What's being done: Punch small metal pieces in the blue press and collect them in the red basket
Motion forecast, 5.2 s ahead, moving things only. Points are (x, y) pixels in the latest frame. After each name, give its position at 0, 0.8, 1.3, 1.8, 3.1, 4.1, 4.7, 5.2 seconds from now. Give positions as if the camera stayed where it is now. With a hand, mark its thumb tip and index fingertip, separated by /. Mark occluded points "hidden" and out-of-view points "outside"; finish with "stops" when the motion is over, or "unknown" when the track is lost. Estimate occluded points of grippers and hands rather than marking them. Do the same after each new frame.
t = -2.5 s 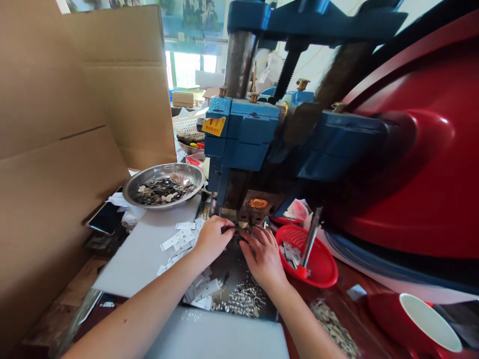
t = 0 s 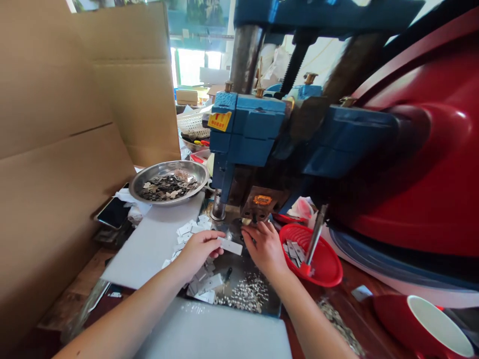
small flat metal plate: (231, 245) (241, 231) stops
left hand: (222, 241)/(226, 236) (234, 229)/(239, 227) (236, 226)/(242, 218) (229, 286)/(225, 274) (227, 271)/(233, 272) (221, 242)/(225, 240) (234, 224)/(237, 223) (236, 223)/(238, 222)
right hand: (245, 232)/(241, 229) (249, 231)/(246, 230) (249, 226)/(246, 224) (267, 247)/(261, 247) (260, 256)/(259, 250) (244, 229)/(241, 230) (241, 243)/(241, 229) (244, 243)/(243, 229)

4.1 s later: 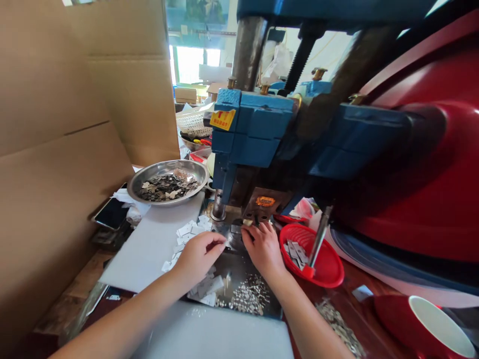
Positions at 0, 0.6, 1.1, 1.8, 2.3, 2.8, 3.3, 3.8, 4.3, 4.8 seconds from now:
left hand: (221, 243)/(226, 241) (234, 224)/(238, 223) (237, 224)/(239, 222) (234, 223)/(236, 220) (207, 233)/(211, 230) (199, 254)/(204, 253) (206, 257)/(208, 243) (205, 258)/(209, 245) (205, 226)/(210, 217) (201, 231)/(203, 231)
right hand: (245, 229)/(242, 230) (242, 243)/(242, 229) (245, 243)/(244, 230) (249, 241)/(247, 230) (309, 272)/(295, 256) (323, 269)/(290, 246) (257, 228)/(258, 231) (256, 270)/(252, 271) (257, 254)/(253, 258) (245, 225)/(245, 224)

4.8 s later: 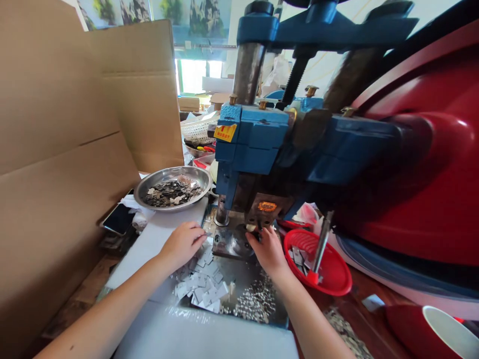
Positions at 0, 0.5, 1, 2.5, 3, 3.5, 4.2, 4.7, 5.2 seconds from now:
small flat metal plate: hidden (241, 249) hidden (246, 235) stops
left hand: (206, 236)/(208, 237) (233, 244)/(234, 241) (241, 231)/(247, 224) (232, 297)/(236, 287) (224, 259)/(231, 254) (234, 232)/(237, 231) (240, 230)/(243, 229) (240, 231)/(246, 228) (241, 231)/(247, 229)
right hand: (249, 231)/(249, 230) (248, 250)/(246, 247) (254, 232)/(254, 230) (269, 261)/(265, 260) (249, 236)/(246, 235) (246, 247)/(246, 235) stops

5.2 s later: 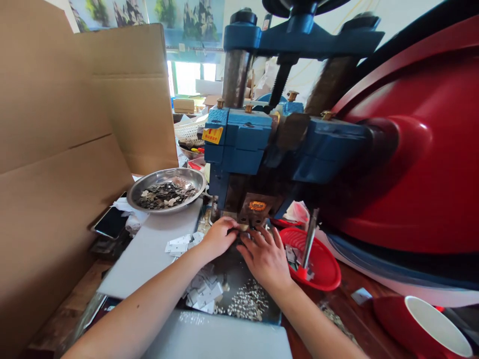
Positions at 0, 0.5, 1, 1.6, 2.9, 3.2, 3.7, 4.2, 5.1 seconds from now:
small flat metal plate: hidden hidden hidden hidden hidden (199, 245) (195, 244) (217, 243) (240, 235)
left hand: (234, 231)/(241, 229) (236, 231)/(242, 228) (217, 229)/(221, 223) (184, 233)/(188, 230) (197, 244)/(195, 237) (197, 243)/(193, 240) (189, 235)/(189, 236) (208, 245)/(212, 239) (234, 237)/(235, 237)
right hand: (240, 245)/(240, 236) (242, 246)/(240, 238) (289, 257)/(278, 251) (264, 242)/(262, 238) (250, 281)/(246, 286) (250, 284)/(246, 287) (251, 262)/(247, 265) (243, 231)/(242, 234) (247, 236)/(249, 236)

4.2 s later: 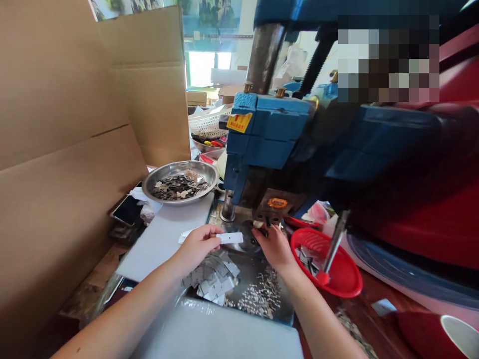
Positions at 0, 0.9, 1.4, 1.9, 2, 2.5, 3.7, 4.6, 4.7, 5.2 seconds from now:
small flat metal plate: (230, 238) (253, 232) stops
left hand: (221, 240)/(225, 233) (247, 233)/(249, 234) (246, 228)/(251, 219) (230, 268)/(230, 265) (226, 261)/(226, 261) (215, 274)/(228, 261) (231, 288)/(244, 268) (239, 231)/(241, 228) (241, 228)/(243, 226) (243, 224)/(244, 223)
right hand: (256, 228)/(255, 231) (261, 234)/(263, 234) (261, 229)/(262, 224) (280, 261)/(275, 259) (276, 262)/(272, 261) (236, 286)/(232, 287) (238, 279)/(232, 279) (255, 233)/(253, 231) (253, 241)/(251, 232) (253, 242)/(251, 232)

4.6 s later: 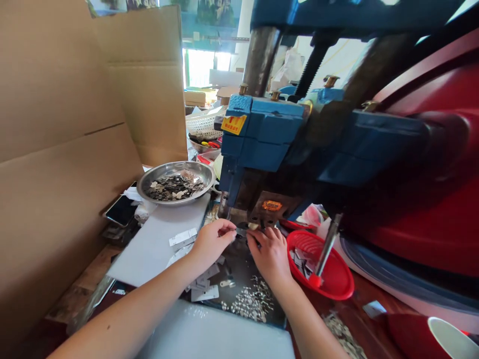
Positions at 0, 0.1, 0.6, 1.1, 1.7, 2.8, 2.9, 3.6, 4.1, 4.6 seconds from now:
small flat metal plate: hidden hidden hidden hidden hidden (219, 263) (222, 265) (215, 260) (223, 261) (248, 236)
left hand: (233, 232)/(235, 229) (236, 229)/(237, 226) (238, 225)/(239, 224) (240, 229)/(240, 227) (219, 227)/(223, 225) (214, 258)/(217, 258) (216, 256)/(219, 256) (211, 254)/(214, 249) (215, 252)/(222, 245) (241, 234)/(248, 229)
right hand: (249, 234)/(248, 232) (247, 242)/(246, 233) (247, 243)/(246, 233) (251, 244)/(249, 234) (315, 269)/(296, 257) (264, 276)/(260, 276) (255, 277)/(251, 280) (250, 237)/(248, 230) (232, 256)/(223, 255) (255, 239)/(251, 234)

